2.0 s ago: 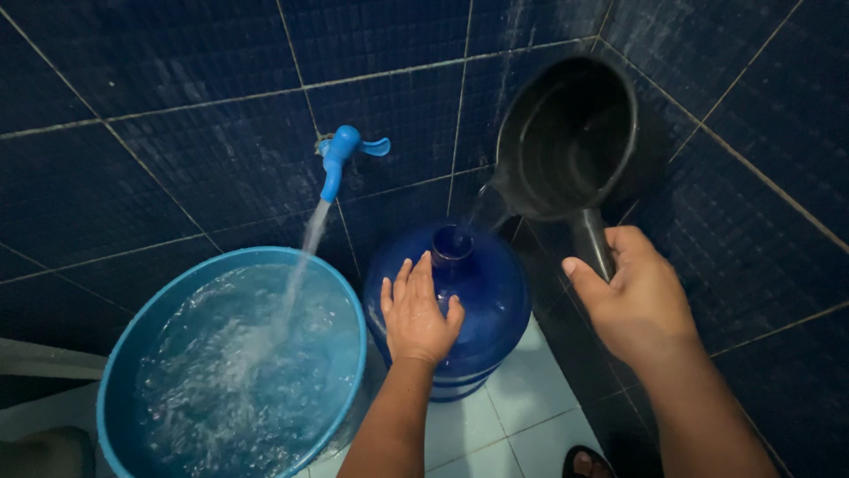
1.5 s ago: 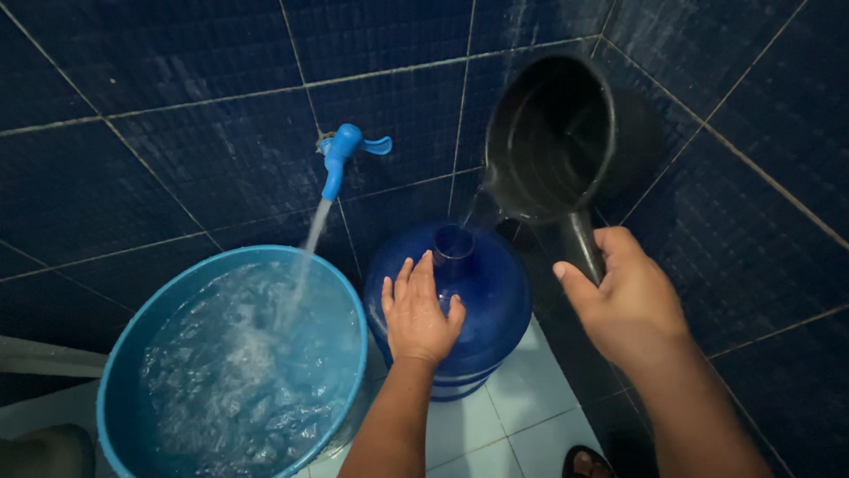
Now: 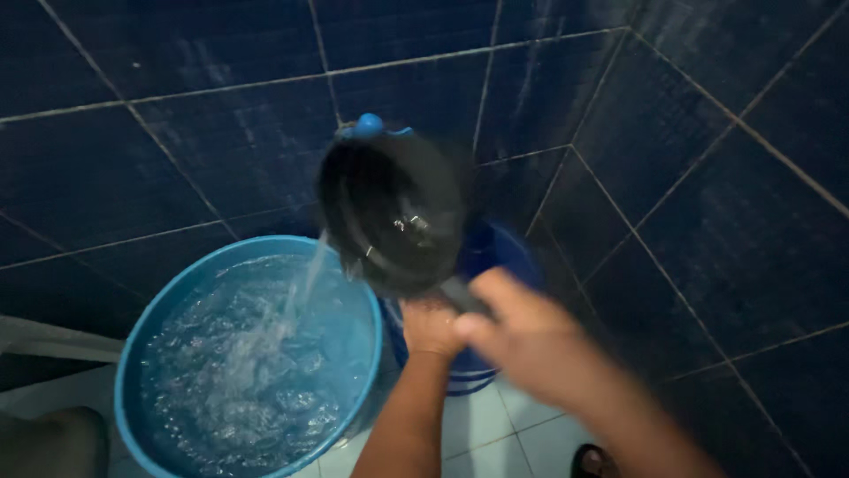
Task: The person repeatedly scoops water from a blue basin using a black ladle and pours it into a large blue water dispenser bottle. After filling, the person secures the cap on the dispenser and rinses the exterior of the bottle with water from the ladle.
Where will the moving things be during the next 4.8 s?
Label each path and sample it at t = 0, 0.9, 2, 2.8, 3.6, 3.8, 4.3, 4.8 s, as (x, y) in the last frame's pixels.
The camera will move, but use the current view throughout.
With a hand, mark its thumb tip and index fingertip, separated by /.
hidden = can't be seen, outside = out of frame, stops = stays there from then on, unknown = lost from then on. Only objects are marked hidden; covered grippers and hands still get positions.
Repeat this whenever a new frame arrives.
black plastic ladle: (395, 215) (267, 345) (603, 213) (611, 188) (612, 167) (609, 163) (608, 156) (607, 152)
left hand: (474, 302)/(447, 268) (468, 296)/(443, 247) (474, 299)/(448, 252) stops
right hand: (471, 330)/(481, 316) (318, 346)/(348, 369) (622, 303)/(628, 311) (621, 300)/(633, 307) (615, 290)/(634, 288) (609, 288)/(628, 284) (603, 288)/(631, 279) (603, 292)/(635, 279)

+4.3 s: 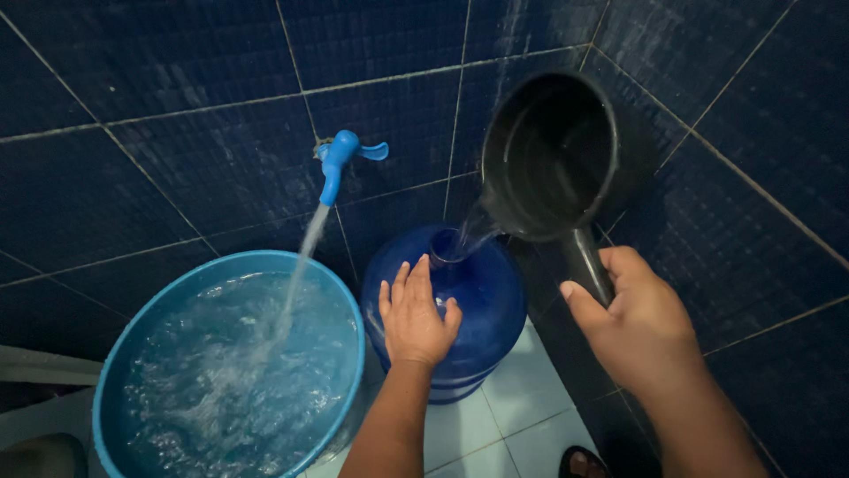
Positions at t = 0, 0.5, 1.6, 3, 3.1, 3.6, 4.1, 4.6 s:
black plastic ladle: (560, 159) (559, 156) (401, 216) (429, 197) (480, 186) (571, 206) (569, 200) (552, 190)
left hand: (451, 303)/(421, 257) (450, 303)/(422, 258) (452, 302)/(435, 272) (454, 309)/(436, 280) (455, 303)/(427, 259) stops
right hand: (563, 285)/(589, 275) (563, 288)/(593, 274) (467, 312)/(473, 320) (510, 299)/(497, 300) (546, 297)/(533, 288) (614, 304)/(615, 300) (603, 298)/(606, 295) (569, 296)/(572, 287)

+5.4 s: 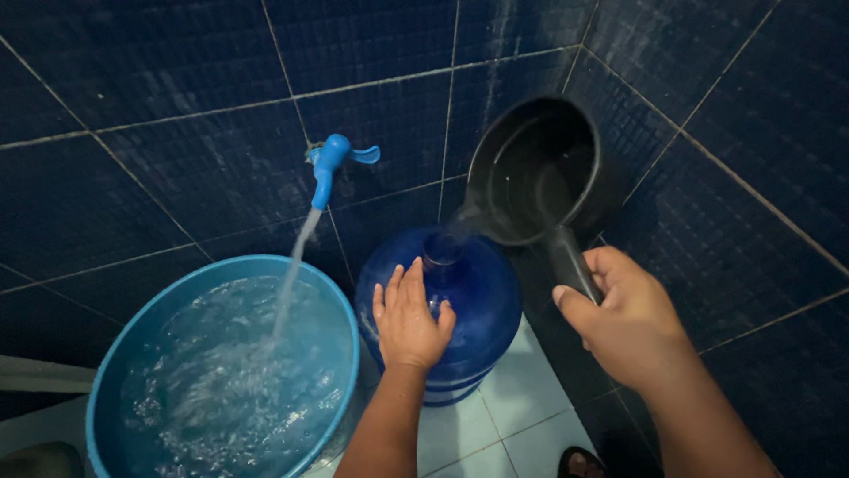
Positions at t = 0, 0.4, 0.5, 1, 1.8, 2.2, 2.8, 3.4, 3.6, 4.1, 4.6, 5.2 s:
black plastic ladle: (541, 174) (551, 161) (555, 157) (566, 142) (545, 128) (432, 183) (248, 360) (222, 330) (299, 269) (538, 209) (548, 201) (551, 180)
right hand: (553, 287)/(563, 283) (565, 291)/(582, 284) (566, 289)/(582, 283) (569, 287)/(590, 279) (545, 287)/(567, 262) (487, 296)/(487, 297) (310, 384)/(302, 376) (308, 340)/(319, 369) (408, 324)/(387, 300) (571, 298)/(571, 311) (567, 294)/(578, 297) (567, 284)/(585, 278)

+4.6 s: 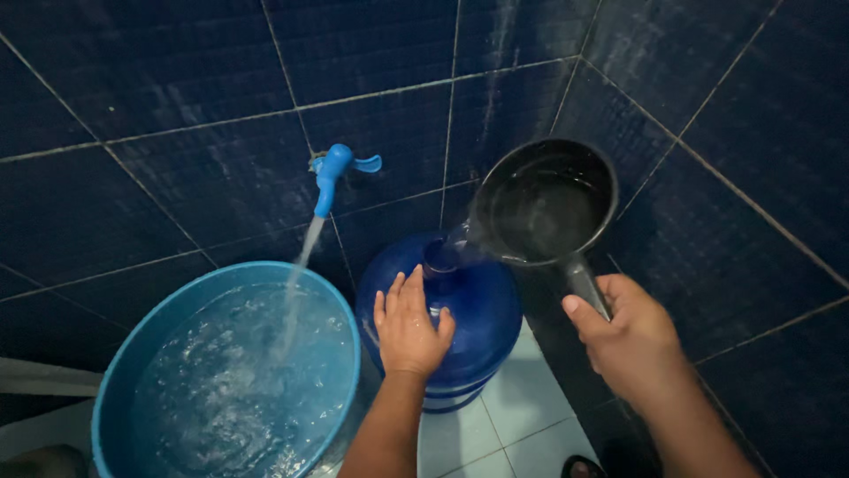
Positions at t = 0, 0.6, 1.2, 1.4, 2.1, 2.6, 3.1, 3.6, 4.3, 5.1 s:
black plastic ladle: (545, 206) (548, 185) (552, 169) (547, 165) (549, 158) (551, 147) (547, 137) (539, 130) (209, 339) (211, 357)
right hand: (565, 297)/(576, 300) (565, 287)/(582, 281) (565, 280)/(584, 273) (561, 277)/(580, 270) (558, 281)/(582, 270) (557, 279)/(586, 263) (553, 279)/(581, 257) (542, 286)/(566, 266) (308, 372)/(303, 363) (286, 375)/(307, 391)

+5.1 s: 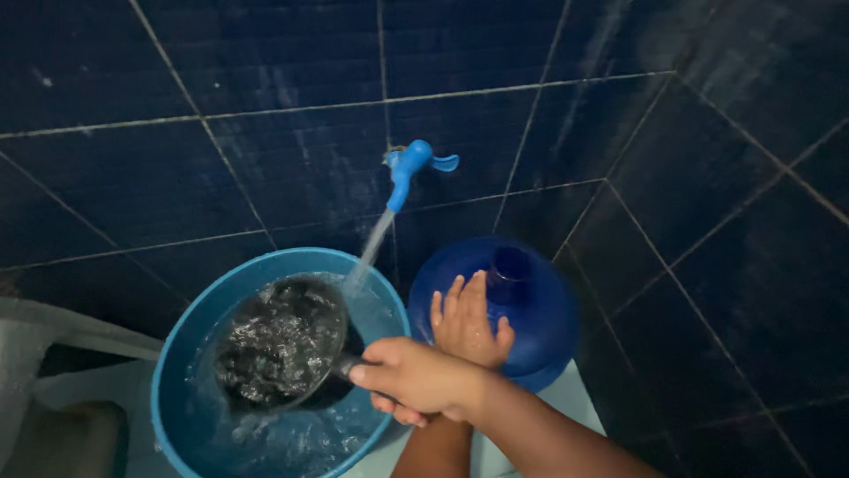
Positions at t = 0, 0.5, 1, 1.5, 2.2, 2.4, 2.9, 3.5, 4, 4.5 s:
black plastic ladle: (285, 344) (533, 221) (663, 216) (668, 210) (681, 188) (680, 184) (680, 171) (689, 155) (683, 149) (666, 141)
left hand: (501, 321)/(479, 272) (501, 323)/(481, 291) (505, 329)/(481, 279) stops
right hand: (354, 373)/(371, 391) (588, 331)/(574, 331) (666, 317)/(665, 320) (669, 319)/(677, 310) (674, 313)/(690, 302) (672, 312)/(689, 298) (669, 306)/(690, 292) (668, 301)/(699, 283) (656, 299)/(692, 274) (638, 302)/(677, 267)

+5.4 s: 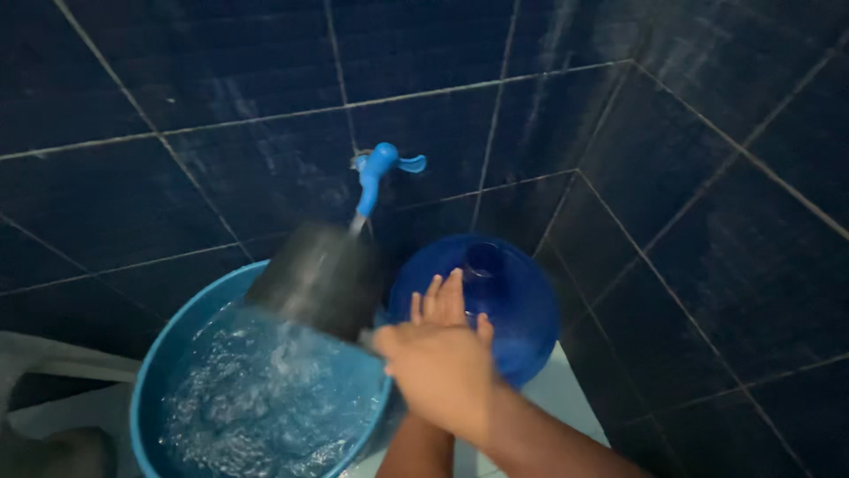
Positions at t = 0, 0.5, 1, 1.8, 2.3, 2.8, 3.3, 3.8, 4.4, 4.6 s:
black plastic ladle: (316, 281) (287, 405) (277, 301) (552, 154) (573, 178) (583, 194) (587, 184) (577, 167) (589, 160) (585, 159)
right hand: (389, 371)/(391, 344) (325, 407)/(343, 402) (356, 337)/(364, 362) (536, 257)/(539, 260) (562, 267)/(563, 274) (586, 288)/(596, 287) (593, 284)/(608, 280) (585, 278)/(606, 270) (593, 273)/(616, 266) (593, 277)/(615, 269)

